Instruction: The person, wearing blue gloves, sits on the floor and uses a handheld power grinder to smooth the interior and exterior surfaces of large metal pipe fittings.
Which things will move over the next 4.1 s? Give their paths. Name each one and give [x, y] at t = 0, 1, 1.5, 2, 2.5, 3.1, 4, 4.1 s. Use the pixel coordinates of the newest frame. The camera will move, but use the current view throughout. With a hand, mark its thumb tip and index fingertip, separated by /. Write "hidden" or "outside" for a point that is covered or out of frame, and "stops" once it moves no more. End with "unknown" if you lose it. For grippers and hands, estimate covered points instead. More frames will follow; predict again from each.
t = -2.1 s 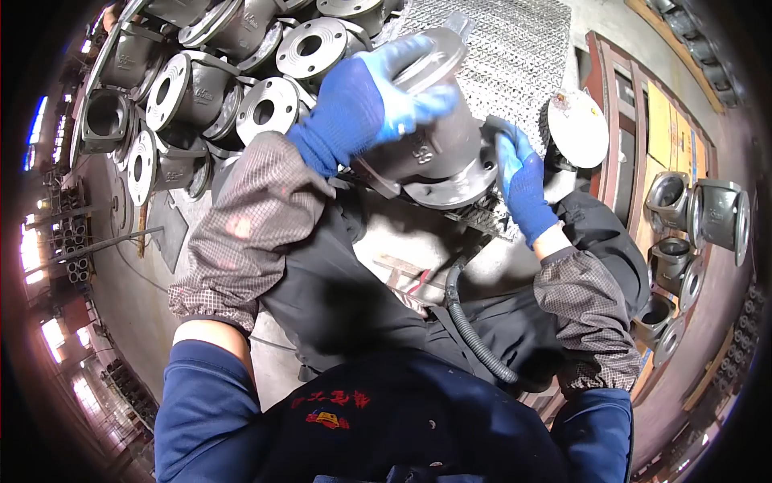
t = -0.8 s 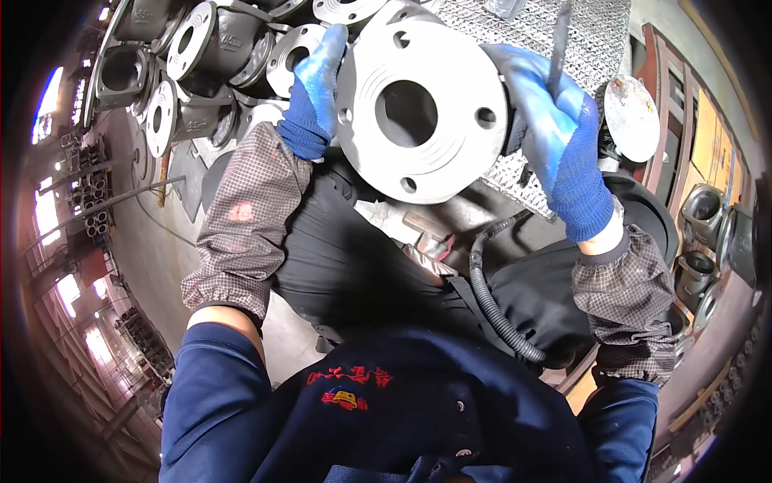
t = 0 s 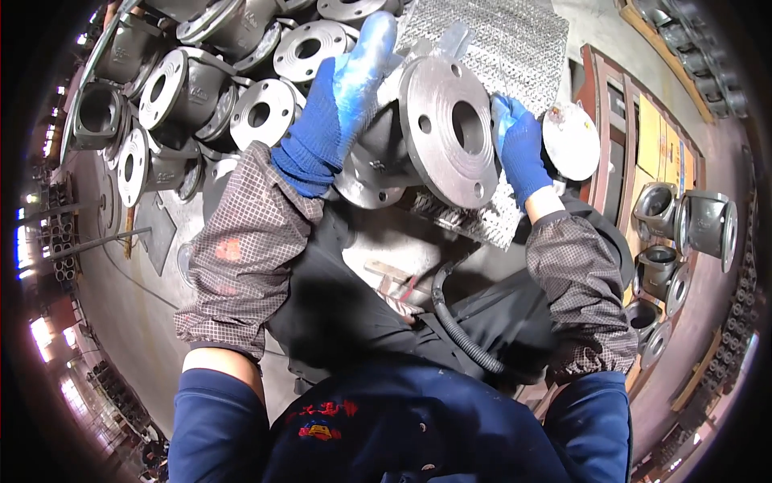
grey flanged metal pipe fitting: [416, 130] [422, 155] [455, 156] [436, 163] [437, 159] [411, 159] [438, 168] [432, 169]
handheld grinder with ribbed hose: [454, 262] [454, 262] [454, 262] [454, 262] [454, 262] [454, 262] [508, 268] [533, 247]
thin flat metal file: hidden hidden [560, 138] [540, 161] [539, 156] [547, 171] hidden hidden
left hand: [390, 74]/[388, 18] [361, 142]/[378, 131] [382, 111]/[403, 104] [376, 153]/[371, 114] [367, 136]/[366, 107] [359, 149]/[350, 110] [393, 141]/[401, 105] [385, 137]/[394, 101]
right hand: [495, 100]/[498, 99] [507, 145]/[501, 122] [537, 145]/[522, 136] [517, 168]/[503, 159] [509, 173]/[503, 156] [531, 165]/[514, 162] [514, 238]/[511, 243] [536, 227]/[536, 228]

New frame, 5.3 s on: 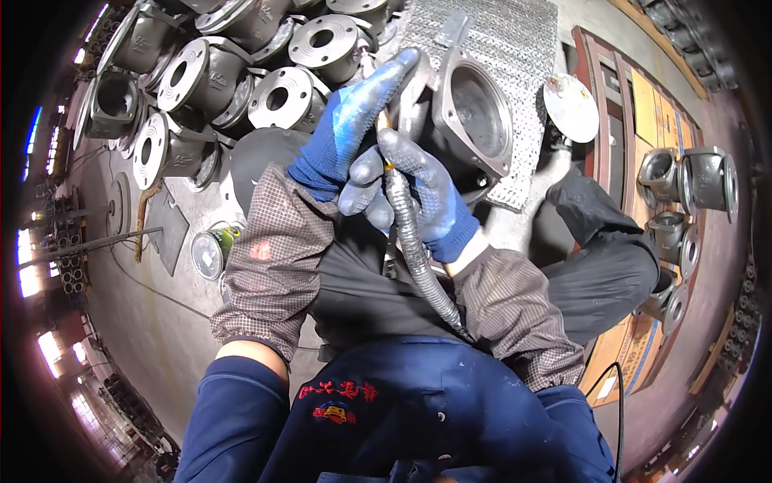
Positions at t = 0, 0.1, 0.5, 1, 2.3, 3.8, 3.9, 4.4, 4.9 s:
grey flanged metal pipe fitting: [456, 118] [451, 112] [446, 112] [436, 117] [444, 117] [415, 119] [410, 120] [401, 121] [401, 124]
handheld grinder with ribbed hose: [392, 175] [391, 146] [394, 143] [519, 120] [484, 110] [432, 109] [424, 108] [409, 104] [398, 116]
thin flat metal file: hidden hidden hidden hidden [488, 112] [424, 98] [417, 95] [405, 87] [395, 95]
left hand: [394, 102]/[414, 60] [395, 97]/[414, 60] [393, 98]/[404, 59] [402, 78]/[394, 50] [396, 96]/[408, 73] [351, 93]/[346, 77] [343, 98]/[338, 88] [333, 112]/[338, 87] [336, 109]/[332, 97]
right hand: [390, 136]/[354, 173] [384, 138]/[355, 174] [383, 178]/[387, 155] [519, 155]/[516, 114] [518, 109]/[492, 103] [465, 88]/[443, 86] [458, 89]/[436, 84] [439, 83]/[429, 80] [435, 93]/[417, 93]

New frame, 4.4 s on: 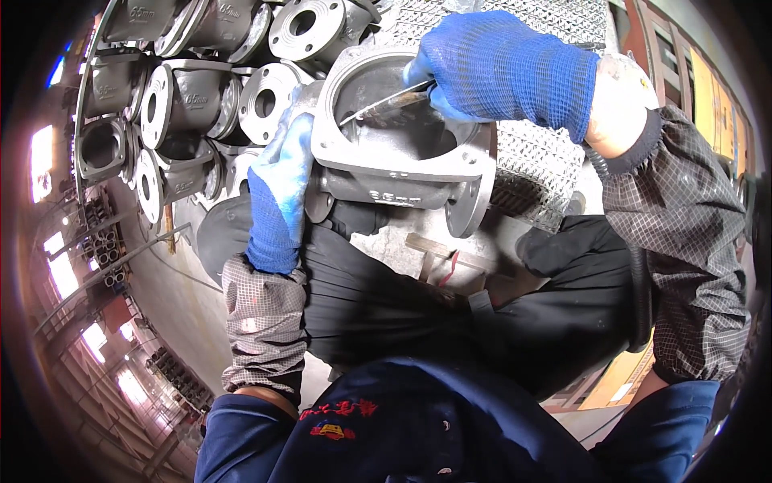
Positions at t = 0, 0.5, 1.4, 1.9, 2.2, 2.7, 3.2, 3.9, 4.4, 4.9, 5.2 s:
grey flanged metal pipe fitting: [398, 139] [400, 140] [418, 151] [420, 150] [427, 154] [438, 163] [445, 176] [451, 185] [418, 157] [415, 162] [421, 157]
handheld grinder with ribbed hose: [416, 98] [406, 110] [426, 110] [428, 107] [448, 118] [478, 131] [524, 170] [611, 183] [535, 164] [522, 170] [534, 154]
thin flat metal file: [396, 98] [388, 103] [408, 100] [414, 86] [430, 102] [466, 124] [544, 169] [656, 170] [575, 154] [550, 133] [563, 117]
left hand: [309, 141]/[310, 109] [312, 137]/[310, 116] [328, 140]/[329, 115] [324, 145]/[331, 115] [338, 138]/[329, 102] [363, 148]/[346, 100] [395, 182]/[367, 106] [385, 236]/[379, 137] [341, 167]/[328, 121] [328, 160]/[328, 124] [327, 143]/[326, 109]
right hand: [441, 89]/[429, 81] [439, 97]/[419, 93] [461, 102]/[440, 93] [457, 100]/[441, 90] [475, 107]/[458, 102] [511, 128]/[489, 119] [579, 169]/[551, 152] [632, 190]/[601, 172] [539, 162]/[525, 161] [514, 143]/[504, 145] [527, 125]/[517, 119]

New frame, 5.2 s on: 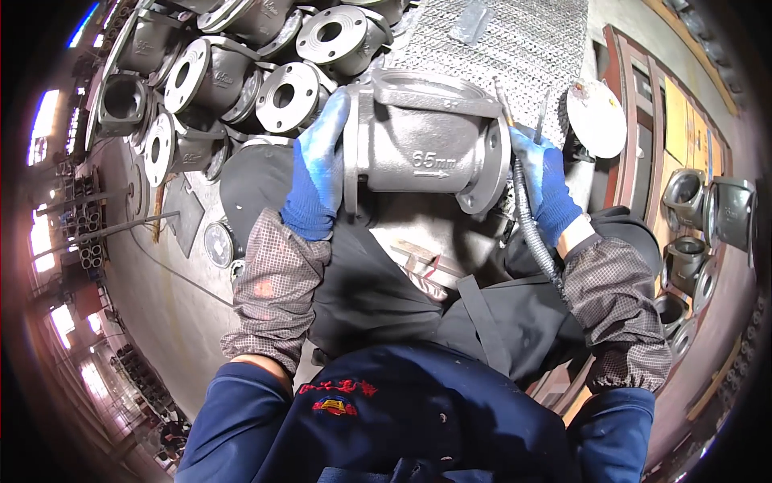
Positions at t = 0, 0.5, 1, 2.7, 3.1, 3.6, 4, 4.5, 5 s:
grey flanged metal pipe fitting: [422, 142] [437, 134] [455, 120] [454, 129] [454, 129] [459, 131] [451, 149] [444, 126] [475, 121]
handheld grinder with ribbed hose: [515, 151] [524, 152] [527, 194] [481, 248] [501, 233] stops
thin flat metal file: [540, 123] [549, 123] [508, 226] [484, 260] [615, 182] [555, 133] [536, 212] [530, 181] [534, 186]
left hand: [348, 118]/[350, 92] [367, 115]/[367, 76] [395, 117]/[411, 85] [481, 216]/[495, 240] [320, 100]/[351, 107] [387, 101]/[396, 98] [362, 89]/[383, 77] [345, 70]/[371, 62] [427, 109]/[421, 58]
right hand: [510, 127]/[502, 126] [521, 120]/[514, 119] [530, 134]/[522, 130] [482, 266]/[503, 261] [577, 155]/[552, 159] [537, 135]/[520, 133] [521, 153]/[520, 125] [535, 92]/[512, 97] [556, 114]/[534, 106]

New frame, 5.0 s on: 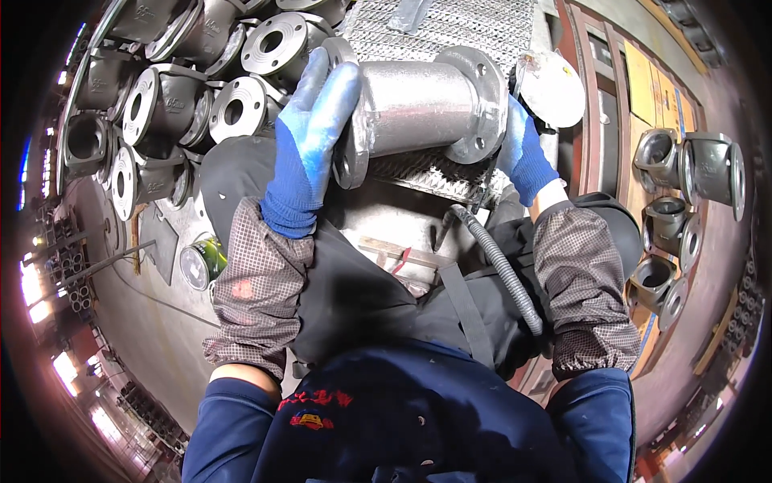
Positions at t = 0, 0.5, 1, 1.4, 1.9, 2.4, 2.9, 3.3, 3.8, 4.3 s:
grey flanged metal pipe fitting: [416, 109] [416, 106] [404, 146] [411, 146] [418, 99] stops
handheld grinder with ribbed hose: [458, 213] [458, 213] [458, 213] [458, 213] [458, 213] [458, 213] [458, 243] [423, 221] [397, 211] [417, 204]
thin flat metal file: [492, 167] [476, 181] [479, 224] [487, 214] [526, 70] [533, 140] [550, 231] [534, 224] [503, 211] [446, 189]
left hand: [359, 105]/[347, 55] [360, 91]/[346, 48] [344, 141]/[336, 94] [348, 119]/[343, 82] [329, 67]/[353, 54] [333, 85]/[331, 64] [413, 231]/[385, 240] [386, 208]/[401, 236] [377, 176]/[403, 177] [412, 161]/[449, 178]
right hand: [506, 90]/[484, 85] [500, 101]/[477, 97] [496, 118]/[468, 115] [497, 106]/[473, 105] [507, 69]/[489, 76] [527, 155]/[523, 155] [473, 246]/[479, 235] [441, 234]/[439, 230] [400, 239]/[400, 216] [422, 213]/[405, 246]

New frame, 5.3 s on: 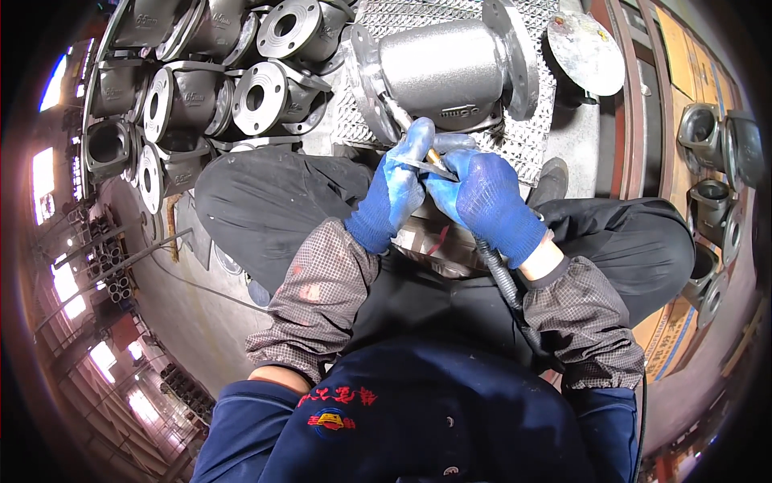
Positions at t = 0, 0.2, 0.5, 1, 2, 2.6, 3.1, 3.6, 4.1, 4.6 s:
handheld grinder with ribbed hose: [432, 156] [432, 152] [425, 147] [424, 154] [387, 177] [376, 176] [395, 197] [402, 198] [403, 205] [410, 184]
thin flat metal file: [428, 168] [423, 162] [415, 147] [443, 119] [417, 123] [432, 126] [468, 144] [428, 149] [423, 152] [454, 144]
left hand: [439, 153]/[449, 133] [417, 122]/[451, 134] [407, 113]/[447, 127] [410, 119]/[430, 111] [385, 125]/[417, 113] [397, 127]/[424, 112] [426, 130]/[458, 158] [419, 139]/[447, 158] [416, 150]/[441, 156] [423, 137]/[450, 158]
right hand: [430, 181]/[443, 173] [433, 177]/[439, 152] [424, 167]/[429, 142] [417, 151]/[416, 168] [388, 135]/[363, 158] [403, 147]/[392, 167] [451, 164]/[434, 191] [420, 176]/[417, 187] [411, 178]/[406, 201] [433, 178]/[431, 204]

